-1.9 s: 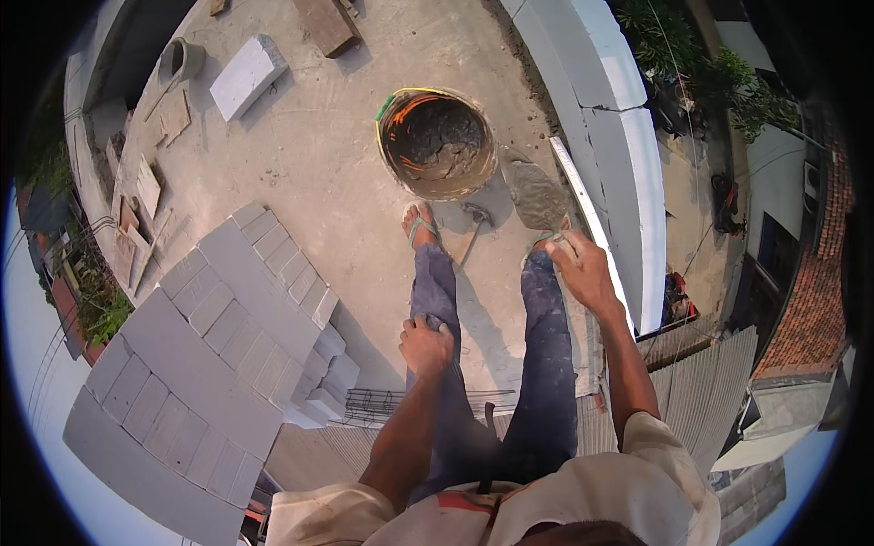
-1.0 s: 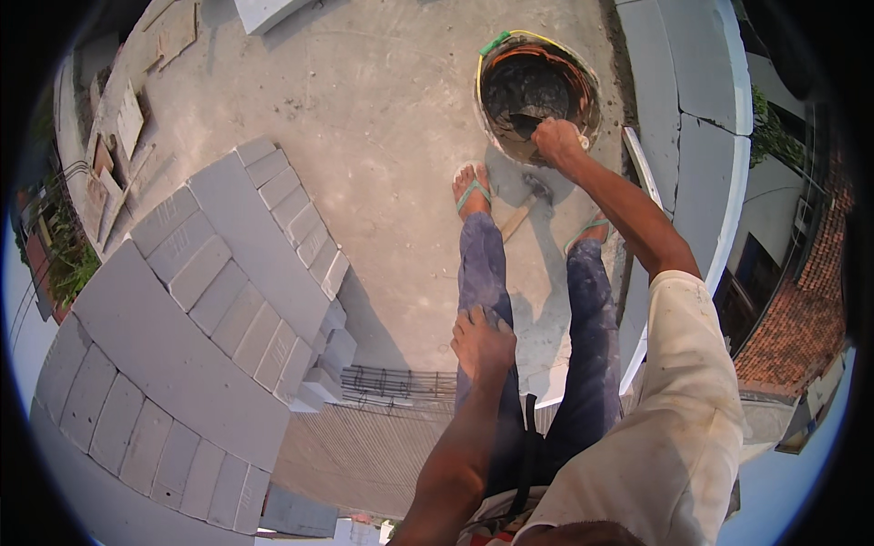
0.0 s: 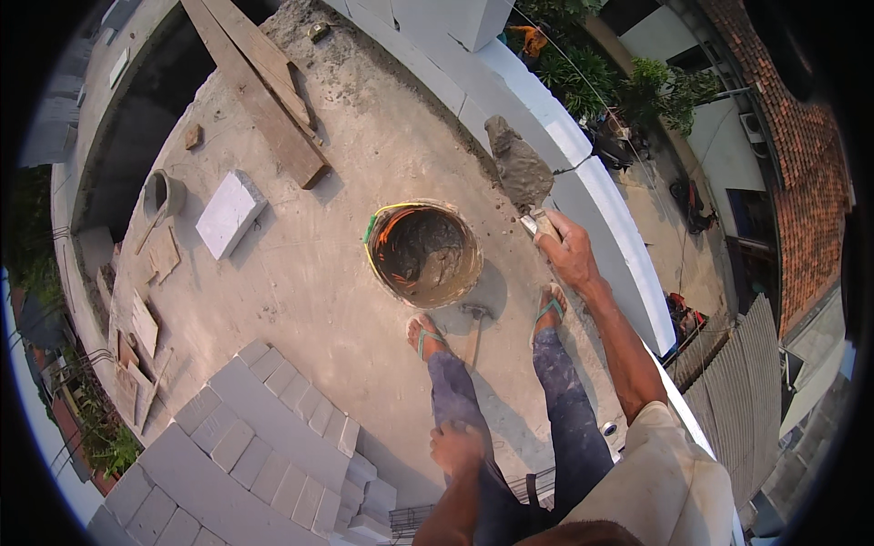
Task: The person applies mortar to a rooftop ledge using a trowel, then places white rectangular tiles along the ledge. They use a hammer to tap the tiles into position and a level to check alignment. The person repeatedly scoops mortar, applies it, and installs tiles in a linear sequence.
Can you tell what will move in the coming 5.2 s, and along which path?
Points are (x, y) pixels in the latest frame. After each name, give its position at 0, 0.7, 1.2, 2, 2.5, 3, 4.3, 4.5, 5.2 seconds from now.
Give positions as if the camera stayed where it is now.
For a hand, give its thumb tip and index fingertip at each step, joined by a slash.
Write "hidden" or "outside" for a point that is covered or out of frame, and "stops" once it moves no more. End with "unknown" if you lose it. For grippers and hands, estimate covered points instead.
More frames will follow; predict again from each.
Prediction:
mortar trowel with wooden handle: (526, 184) (546, 105) (508, 90) (446, 266) (442, 282) (497, 247) (531, 136) (549, 156) (445, 265)
right hand: (537, 236)/(538, 221) (562, 152)/(567, 137) (503, 91)/(507, 105) (460, 267)/(461, 265) (460, 290)/(463, 284) (519, 281)/(514, 277) (529, 135)/(519, 146) (535, 161)/(536, 176) (464, 274)/(466, 268)

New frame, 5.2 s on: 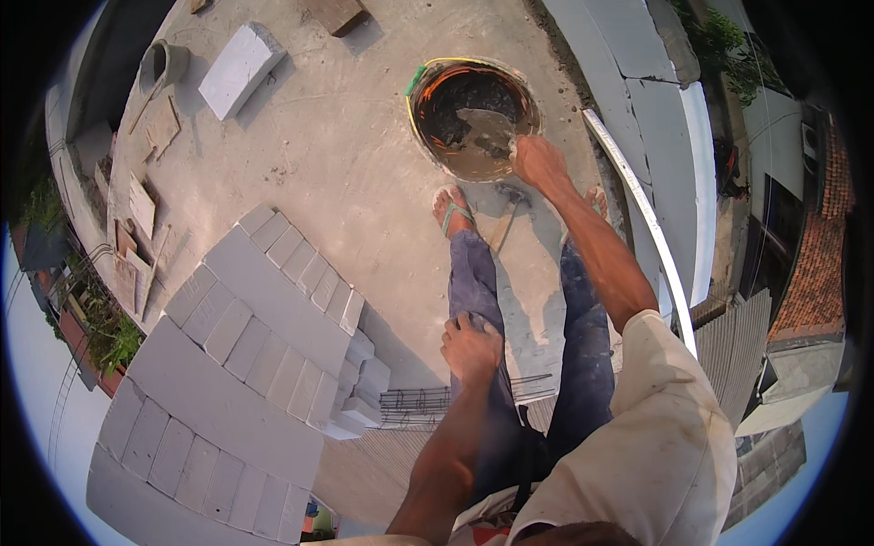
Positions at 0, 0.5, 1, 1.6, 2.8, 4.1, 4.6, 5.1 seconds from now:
mortar trowel with wooden handle: (498, 138) (494, 146) (509, 160) (708, 163) (680, 120) (524, 157) (486, 140) (484, 161)
right hand: (519, 152)/(522, 146) (510, 160)/(510, 159) (532, 179)/(535, 165) (694, 194)/(706, 181) (664, 123)/(650, 128) (531, 196)/(538, 190) (488, 147)/(488, 148) (502, 180)/(507, 170)

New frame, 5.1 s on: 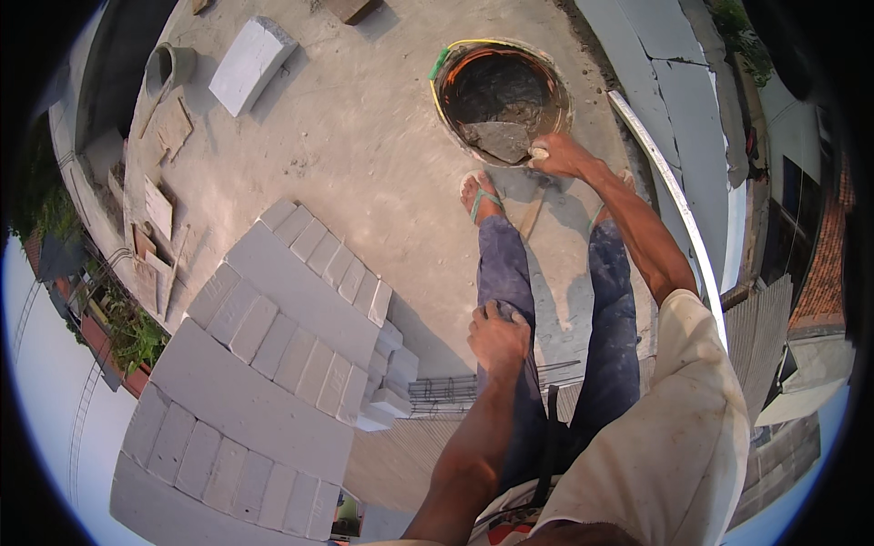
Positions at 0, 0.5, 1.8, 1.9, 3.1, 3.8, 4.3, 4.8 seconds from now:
mortar trowel with wooden handle: (513, 145) (695, 225) (514, 120) (512, 121) (629, 38) outside outside (513, 118)
right hand: (533, 164)/(537, 154) (683, 264)/(687, 254) (522, 130)/(524, 134) (520, 132)/(522, 135) (615, 78)/(607, 67) outside outside (516, 132)/(515, 136)

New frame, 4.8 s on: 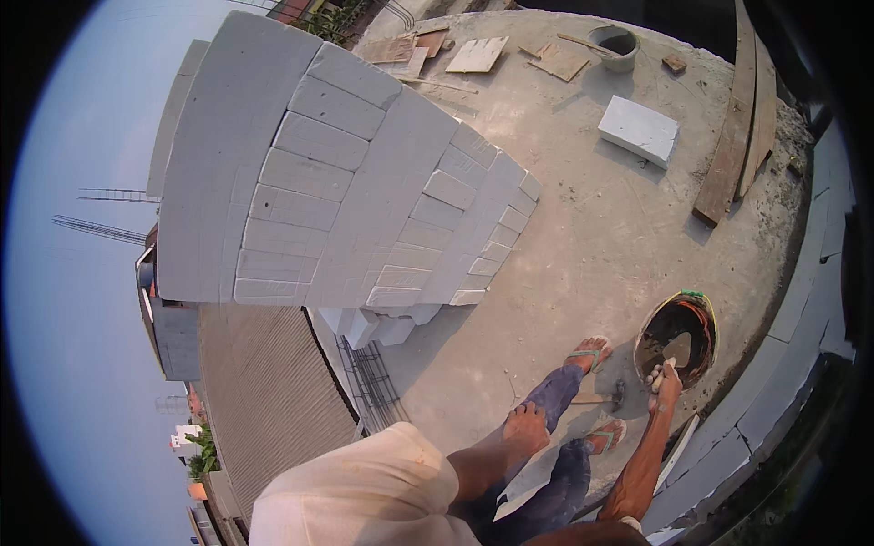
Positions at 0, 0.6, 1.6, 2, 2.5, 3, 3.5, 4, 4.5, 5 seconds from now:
large white rectangular block: (221, 157) (221, 157) (239, 222) (240, 246) (421, 416) outside outside (758, 483) (771, 452) (768, 463)
left hand: (542, 433)/(537, 417) (393, 420)/(398, 412) (190, 308)/(199, 296) (196, 353)/(205, 323) (281, 276)/(337, 270) (478, 356)/(480, 364) (453, 447)/(453, 448) (425, 486)/(427, 488) (428, 500)/(432, 502) (437, 499)/(438, 499)
right hand: (667, 365)/(664, 366) (611, 459)/(618, 452) (255, 173)/(197, 170) (250, 193)/(208, 203) (429, 490)/(441, 427) unknown

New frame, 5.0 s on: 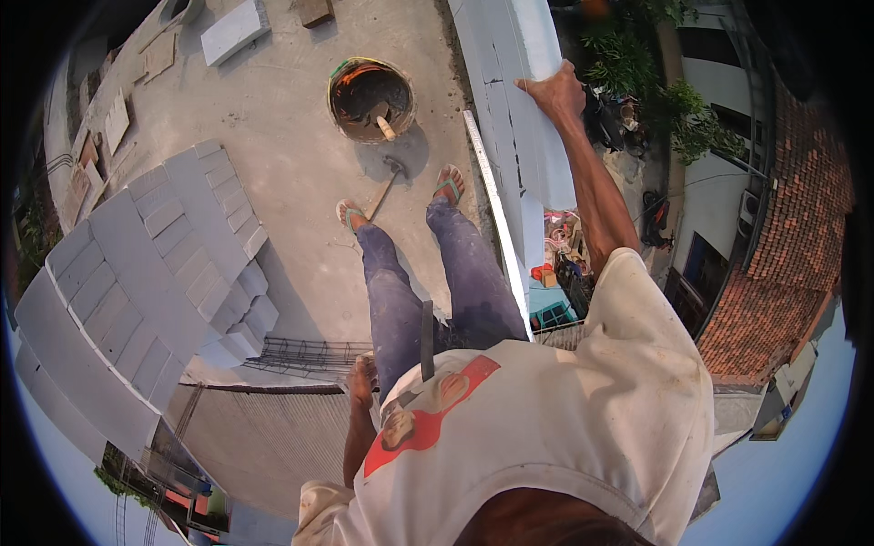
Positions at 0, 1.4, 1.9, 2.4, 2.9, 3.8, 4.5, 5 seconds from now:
large white rectangular block: (542, 79) (538, 140) (538, 140) (538, 140) (538, 140) (508, 74) (496, 64) (502, 70)
claw hammer with wooden handle: (384, 190) (384, 190) (391, 186) (432, 230) (500, 268) (509, 243) (531, 240) (522, 232)
left hand: (357, 357)/(368, 357) (377, 304)/(343, 301) (351, 303)/(329, 300) (350, 278)/(333, 268) (493, 123)/(508, 103) (545, 120)/(543, 102) stops
right hand: (518, 82)/(562, 67) (418, 240)/(427, 231) (383, 187)/(402, 189) (423, 243)/(439, 233) (483, 260)/(488, 256) (507, 225)/(510, 230) (525, 222)/(528, 224) (513, 215)/(521, 216)

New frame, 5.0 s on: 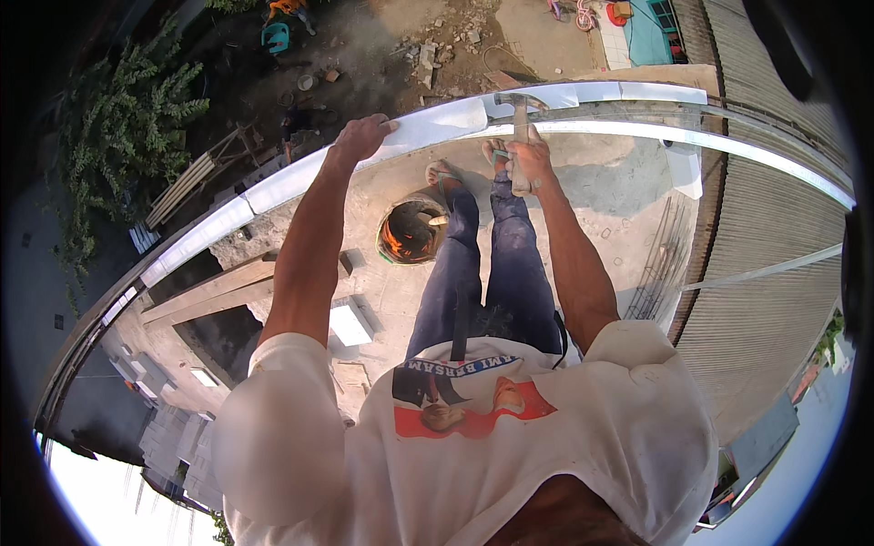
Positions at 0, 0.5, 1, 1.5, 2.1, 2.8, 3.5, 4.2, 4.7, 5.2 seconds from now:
large white rectangular block: (366, 145) (367, 158) (375, 161) (375, 163) (370, 161) (369, 163) (367, 153) (364, 148) stops
claw hammer with wooden handle: (520, 134) (525, 227) (394, 75) (388, 103) (344, 112) (331, 124) (352, 107) (547, 175) (531, 141) (518, 141)
left hand: (394, 125)/(387, 122) (364, 137)/(350, 141) (345, 143)/(328, 155) (348, 141)/(330, 159) (351, 137)/(332, 161) (351, 138)/(333, 160) (352, 135)/(332, 157) (397, 141)/(380, 123) (398, 124)/(377, 124) (398, 122)/(377, 126)
right hand: (503, 141)/(507, 127) (533, 252)/(538, 209) (426, 89)/(417, 63) (408, 106)/(397, 87) (363, 117)/(354, 99) (345, 129)/(333, 114) (399, 134)/(388, 92) (535, 180)/(543, 161) (518, 154)/(535, 132) (498, 158)/(508, 139)

